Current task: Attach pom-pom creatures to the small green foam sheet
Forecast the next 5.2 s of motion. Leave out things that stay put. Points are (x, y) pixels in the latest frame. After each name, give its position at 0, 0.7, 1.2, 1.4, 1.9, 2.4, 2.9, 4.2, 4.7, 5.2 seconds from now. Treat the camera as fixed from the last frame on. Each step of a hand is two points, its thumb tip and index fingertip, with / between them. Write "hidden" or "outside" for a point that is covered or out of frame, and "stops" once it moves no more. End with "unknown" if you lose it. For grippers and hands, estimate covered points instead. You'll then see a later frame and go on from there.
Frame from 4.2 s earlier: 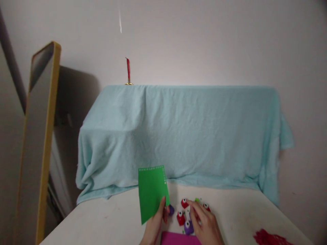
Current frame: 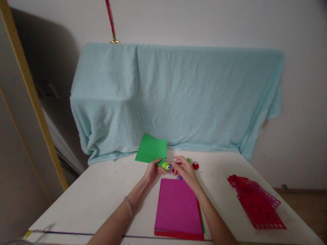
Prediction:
small green sheet with punched edges: hidden (155, 151) (156, 153) (159, 154) (165, 157) (164, 156) (163, 155) (165, 156) (165, 157) (168, 157)
lime green craft punch: hidden (168, 170) (179, 159) (180, 158) (179, 159) (182, 157) (180, 158) stops
right hand: (175, 163)/(174, 159) (168, 176)/(168, 164) (181, 159)/(181, 156) (183, 157)/(184, 152) (183, 158)/(183, 155) (185, 156)/(184, 154) (183, 157)/(183, 158) (179, 161)/(178, 156) stops

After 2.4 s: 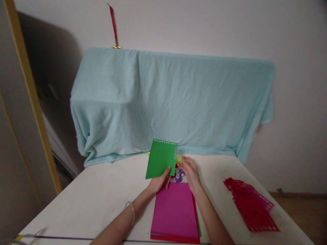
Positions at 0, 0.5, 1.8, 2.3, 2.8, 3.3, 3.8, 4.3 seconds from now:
right hand: (182, 159)/(182, 157) (180, 160)/(181, 160) (176, 163)/(176, 159) stops

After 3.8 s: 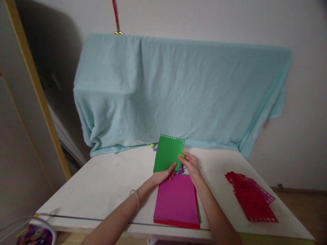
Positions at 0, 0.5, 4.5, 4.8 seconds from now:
small green sheet with punched edges: (169, 153) (164, 151) (159, 160) (159, 160)
lime green craft punch: (181, 157) (179, 156) (188, 177) (190, 174)
right hand: (179, 157)/(180, 154) (177, 157)/(178, 153) (187, 173)/(186, 172) (188, 175)/(190, 171)

